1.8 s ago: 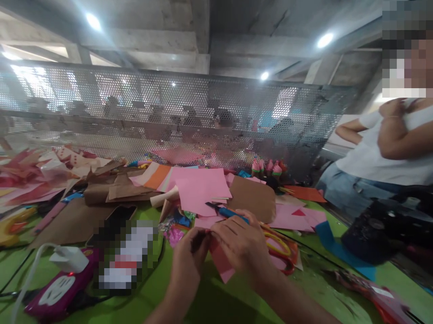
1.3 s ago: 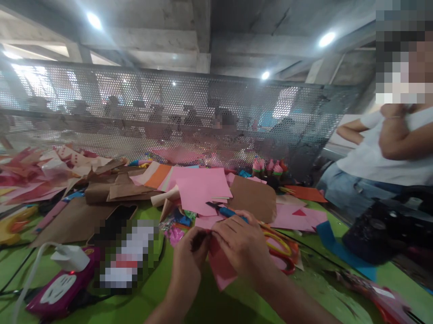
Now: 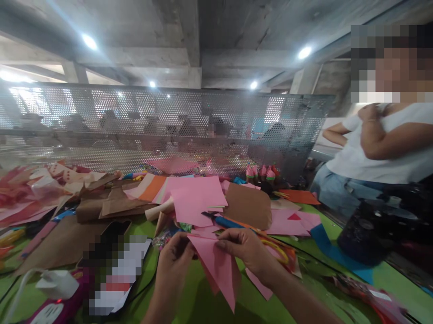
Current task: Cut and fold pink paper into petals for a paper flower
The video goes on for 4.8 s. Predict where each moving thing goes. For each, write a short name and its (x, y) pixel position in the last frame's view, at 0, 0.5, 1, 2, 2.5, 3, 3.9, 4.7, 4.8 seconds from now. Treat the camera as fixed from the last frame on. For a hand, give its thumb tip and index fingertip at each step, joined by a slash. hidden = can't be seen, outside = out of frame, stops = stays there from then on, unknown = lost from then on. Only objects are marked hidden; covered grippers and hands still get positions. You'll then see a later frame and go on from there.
folded pink paper: (217, 264) (216, 265) (223, 281) (225, 283) (227, 283) (225, 266) (226, 260) stops
left hand: (198, 239)/(197, 243) (197, 239)/(198, 244) (209, 250)/(211, 254) (209, 255)/(215, 255) (205, 243)/(205, 256) (199, 241)/(201, 244) (201, 245)/(201, 241) (197, 244)/(199, 247) (197, 244)/(199, 248)
right hand: (216, 243)/(217, 248) (216, 242)/(215, 249) (208, 248)/(208, 243) (208, 249)/(212, 245) (209, 252)/(211, 241) (220, 246)/(223, 246) stops

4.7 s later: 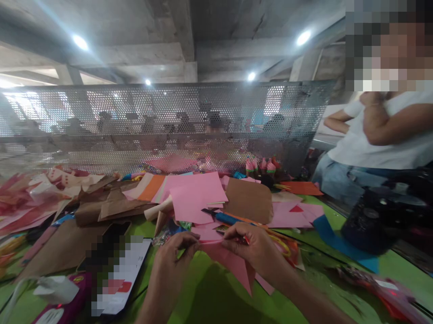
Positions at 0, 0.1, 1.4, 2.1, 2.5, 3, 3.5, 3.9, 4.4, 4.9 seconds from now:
folded pink paper: (227, 257) (227, 257) (233, 264) (239, 256) (235, 258) (229, 251) (213, 220) (225, 229) (226, 228) (217, 221)
left hand: (196, 242)/(198, 245) (196, 242)/(198, 246) (212, 250)/(216, 251) (220, 243)/(219, 260) (217, 248)/(214, 263) (216, 243)/(208, 258) (201, 226)/(203, 237) (206, 234)/(208, 233) (217, 237)/(219, 243) (210, 236)/(211, 245)
right hand: (221, 240)/(224, 243) (221, 241)/(224, 243) (221, 246)/(224, 247) (229, 237)/(229, 235) (229, 230)/(225, 229) (226, 235)/(225, 230) (230, 227)/(228, 231) (220, 244)/(218, 242) (222, 241)/(216, 238) (220, 237)/(217, 232)

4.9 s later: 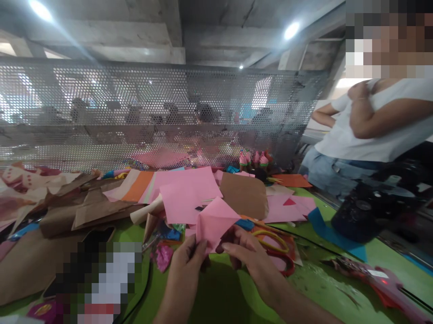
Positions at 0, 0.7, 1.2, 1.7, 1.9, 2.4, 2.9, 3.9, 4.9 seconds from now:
folded pink paper: (215, 223) (227, 224) (221, 223) (221, 225) (221, 225) (220, 225) (220, 227) (219, 226) (223, 259)
left hand: (208, 240)/(210, 250) (218, 245)/(219, 238) (217, 243)/(216, 255) (219, 248)/(220, 244) (220, 248)/(224, 244) (221, 248)/(225, 248) (217, 247)/(221, 249) (218, 251)/(220, 252) (207, 266)/(213, 276)
right hand: (220, 243)/(216, 235) (217, 240)/(219, 241) (217, 242)/(214, 234) (217, 241)/(217, 239) (217, 241)/(217, 240) (217, 241)/(218, 242) (217, 241)/(219, 242) (218, 243)/(219, 244) (218, 254)/(218, 245)

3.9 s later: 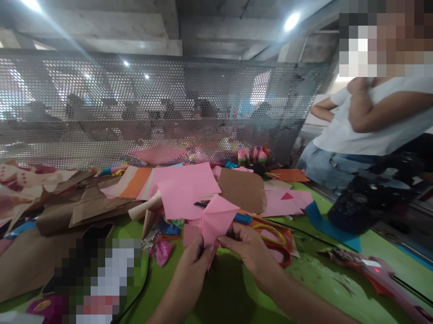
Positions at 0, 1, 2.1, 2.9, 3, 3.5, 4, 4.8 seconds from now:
folded pink paper: (217, 221) (222, 253) (237, 253) (238, 249) (239, 249) (231, 264) (230, 264) (220, 237)
left hand: (216, 245)/(219, 245) (206, 260)/(212, 268) (208, 242)/(208, 259) (208, 238)/(209, 244) (207, 238)/(208, 247) (208, 246)/(212, 252) (210, 247)/(212, 254) (203, 229)/(200, 237)
right hand: (216, 237)/(217, 238) (217, 248)/(217, 239) (226, 233)/(229, 238) (229, 227)/(232, 232) (228, 228)/(231, 233) (220, 244)/(221, 243) (221, 241)/(220, 240) (244, 222)/(227, 206)

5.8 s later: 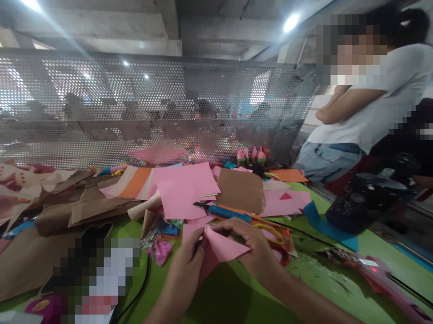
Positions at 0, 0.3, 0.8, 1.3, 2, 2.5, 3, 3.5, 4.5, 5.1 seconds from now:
folded pink paper: (219, 248) (214, 237) (217, 247) (214, 242) (212, 253) (213, 247) (217, 255) (215, 253) (216, 259) (214, 259)
left hand: (206, 241)/(212, 227) (196, 237)/(203, 222) (208, 242)/(215, 225) (204, 247)/(211, 227) (204, 244)/(213, 240) (205, 243)/(213, 240) (205, 245)/(214, 240) (203, 242)/(211, 238) (207, 246)/(214, 236) (205, 248)/(215, 239)
right hand: (220, 245)/(212, 229) (227, 262)/(207, 224) (223, 236)/(214, 232) (225, 234)/(217, 229) (219, 238)/(218, 238) (219, 237)/(217, 230) (220, 238)/(217, 229) (222, 236)/(215, 230) (217, 238)/(213, 239) (217, 240)/(217, 243)

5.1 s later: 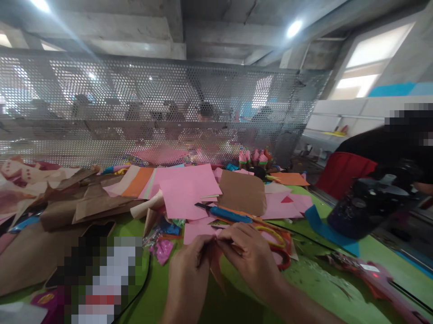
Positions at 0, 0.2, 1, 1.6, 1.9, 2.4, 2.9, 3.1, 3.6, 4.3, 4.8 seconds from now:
folded pink paper: (216, 259) (219, 259) (209, 248) (216, 253) (220, 259) (221, 261) (220, 268) (219, 268) (219, 264) (213, 257) (220, 267)
left hand: (207, 248)/(217, 240) (214, 245)/(219, 238) (199, 227)/(196, 226) (209, 233)/(211, 227) (210, 237)/(208, 238) (209, 239)/(206, 242) (213, 243)/(212, 248) (213, 244)/(212, 248) (212, 242)/(210, 246) (209, 242)/(211, 236) (214, 252)/(218, 233)
right hand: (219, 240)/(219, 244) (221, 239)/(217, 239) (233, 226)/(227, 210) (232, 226)/(231, 223) (235, 230)/(231, 224) (245, 236)/(241, 231) (233, 225)/(234, 235) (229, 229)/(235, 235) (229, 238)/(232, 237) (218, 241)/(221, 244) (220, 245)/(218, 247)

